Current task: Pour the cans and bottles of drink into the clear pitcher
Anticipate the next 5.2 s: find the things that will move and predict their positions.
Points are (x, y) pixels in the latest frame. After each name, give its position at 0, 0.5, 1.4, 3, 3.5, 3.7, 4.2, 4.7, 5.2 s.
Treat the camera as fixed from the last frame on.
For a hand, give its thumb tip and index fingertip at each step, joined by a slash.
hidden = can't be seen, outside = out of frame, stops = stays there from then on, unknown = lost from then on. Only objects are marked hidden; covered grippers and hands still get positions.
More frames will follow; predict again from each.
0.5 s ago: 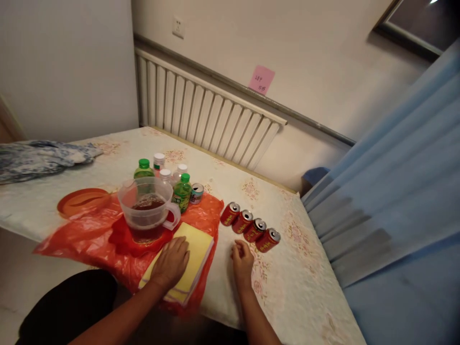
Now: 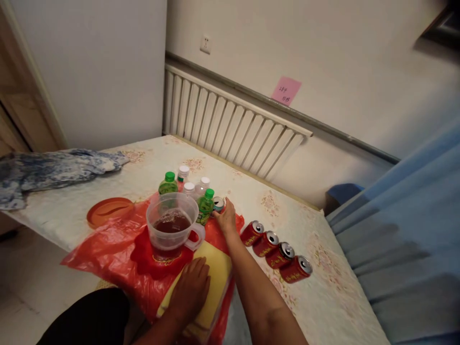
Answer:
green drink can: (218, 205) (223, 215) (225, 312) (134, 212) (136, 213) (138, 213) (163, 224) (170, 231) (172, 233)
clear plastic pitcher: (172, 225) (172, 225) (172, 225) hidden (163, 223) (166, 224) (183, 245) (177, 258) (181, 259)
left hand: (205, 277)/(210, 269) (205, 276)/(210, 270) (209, 341)/(215, 288) (140, 218)/(133, 209) (139, 219)/(133, 206) (142, 220)/(135, 205) (158, 239)/(161, 214) (162, 246)/(170, 220) (163, 249)/(172, 222)
right hand: (214, 211)/(224, 198) (221, 215)/(230, 203) (228, 338)/(238, 288) unknown

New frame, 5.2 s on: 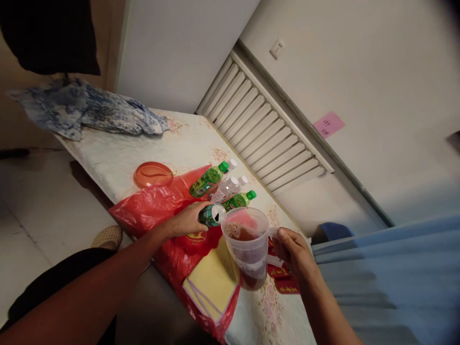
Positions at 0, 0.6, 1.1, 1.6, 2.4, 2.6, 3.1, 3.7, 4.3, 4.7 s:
right hand: (278, 229)/(282, 249) (274, 227)/(279, 247) (274, 225)/(279, 245) (272, 225)/(279, 244) stops

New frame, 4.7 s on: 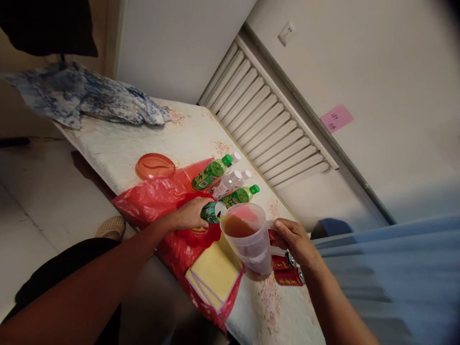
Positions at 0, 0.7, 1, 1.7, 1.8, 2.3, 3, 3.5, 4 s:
green drink can: (212, 213) (206, 193) (198, 183) (185, 189) (181, 194) (203, 245) (263, 299) (296, 303) (301, 299)
clear plastic pitcher: (248, 241) (247, 215) (230, 203) (225, 203) stops
left hand: (204, 223)/(216, 203) (204, 205)/(207, 184) (199, 194)/(196, 174) (190, 201)/(181, 179) (186, 207)/(176, 184) (205, 266)/(200, 231) (254, 316)/(258, 275) (234, 258)/(234, 247) (231, 254)/(230, 243)
right hand: (274, 221)/(280, 239) (291, 212)/(285, 231) (267, 206)/(262, 221) (254, 215)/(246, 228) (254, 215)/(246, 228) (243, 252)/(246, 234) (263, 316)/(268, 283) (296, 306)/(300, 294) (300, 298)/(306, 293)

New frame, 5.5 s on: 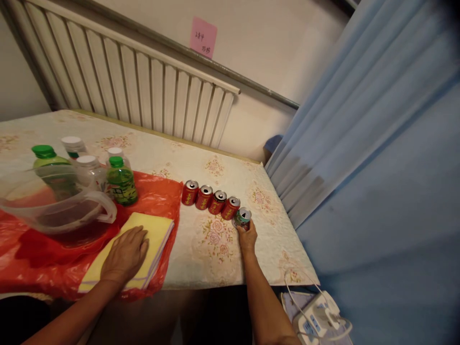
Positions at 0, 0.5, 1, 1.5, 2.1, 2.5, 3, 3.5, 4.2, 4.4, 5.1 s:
right hand: (239, 225)/(243, 218) (240, 225)/(245, 216) (240, 226)/(245, 215) (239, 225)/(244, 218) (239, 225)/(243, 219) (239, 225)/(244, 219) (239, 226)/(243, 220) (239, 226)/(243, 220) (239, 226)/(244, 221) (241, 231)/(247, 227) (217, 244)/(216, 243)

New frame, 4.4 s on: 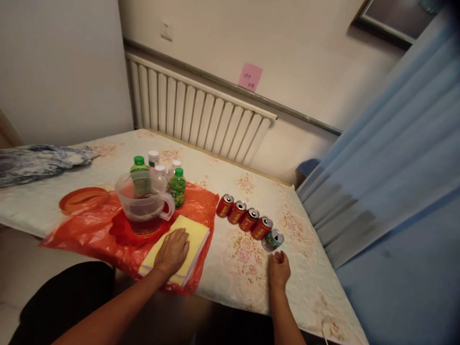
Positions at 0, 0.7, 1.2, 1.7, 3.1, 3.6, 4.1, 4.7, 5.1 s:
clear plastic pitcher: (142, 203) (142, 203) (142, 203) (142, 203) (142, 203) (142, 203) (142, 203) (139, 199) (146, 191)
green tea bottle: (177, 189) (177, 189) (177, 189) (189, 186) (203, 227) (197, 237) (192, 242) (179, 246) (172, 238)
green bottle cap: (179, 172) (179, 172) (179, 172) (189, 175) (199, 203) hidden hidden hidden hidden
left hand: (187, 242)/(189, 236) (189, 236)/(191, 237) (188, 243)/(195, 243) (188, 239)/(194, 236) (189, 240)/(192, 220) (181, 254)/(187, 227) (173, 261)/(182, 231) (149, 273)/(173, 241) (138, 266)/(164, 236)
right hand: (272, 253)/(278, 250) (248, 260)/(246, 260) (182, 192)/(192, 178) (179, 189)/(186, 183) (203, 206)/(207, 200) (192, 224)/(193, 221) (186, 227)/(189, 223) (157, 199)/(165, 213) (171, 181)/(181, 197)

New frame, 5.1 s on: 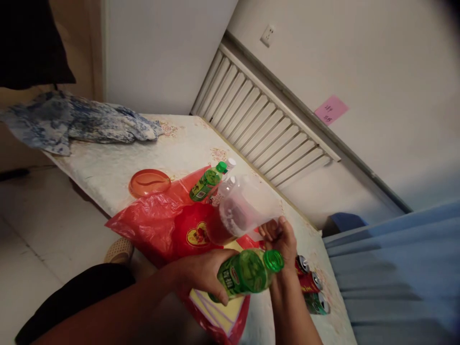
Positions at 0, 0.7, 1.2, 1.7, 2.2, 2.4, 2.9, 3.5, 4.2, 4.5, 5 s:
clear plastic pitcher: (240, 210) (294, 241) (290, 249) (289, 248) (292, 245) stops
green tea bottle: (247, 272) (228, 224) stops
left hand: (227, 308)/(244, 269) (218, 244)/(227, 220) (215, 239)/(224, 219) (214, 239)/(224, 220) stops
right hand: (279, 216)/(279, 234) (341, 230)/(347, 253) (328, 228)/(333, 247) (324, 225)/(332, 243) (321, 220)/(332, 237) (321, 220)/(333, 235) (320, 219)/(334, 235) (319, 218)/(333, 234) stops

